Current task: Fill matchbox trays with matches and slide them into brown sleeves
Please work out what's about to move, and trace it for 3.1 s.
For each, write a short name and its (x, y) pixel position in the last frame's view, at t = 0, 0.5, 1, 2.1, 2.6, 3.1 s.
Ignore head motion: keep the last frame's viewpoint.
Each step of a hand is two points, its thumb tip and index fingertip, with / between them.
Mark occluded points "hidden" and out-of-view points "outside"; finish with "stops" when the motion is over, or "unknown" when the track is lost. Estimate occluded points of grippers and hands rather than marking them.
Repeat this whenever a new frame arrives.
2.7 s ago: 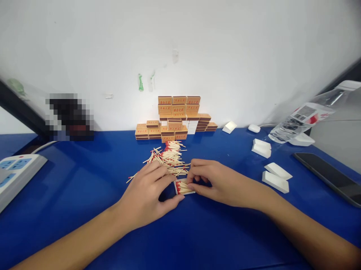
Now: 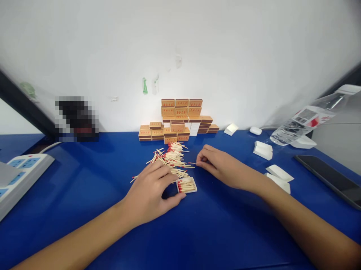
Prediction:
red-tipped wooden match: hidden hidden hidden (190, 165) (202, 177) (209, 179)
right hand: (198, 162)/(199, 167) (190, 168)/(190, 166) (194, 170)/(197, 175) (196, 165)/(199, 168) (200, 168)/(195, 170) (211, 175)/(214, 178)

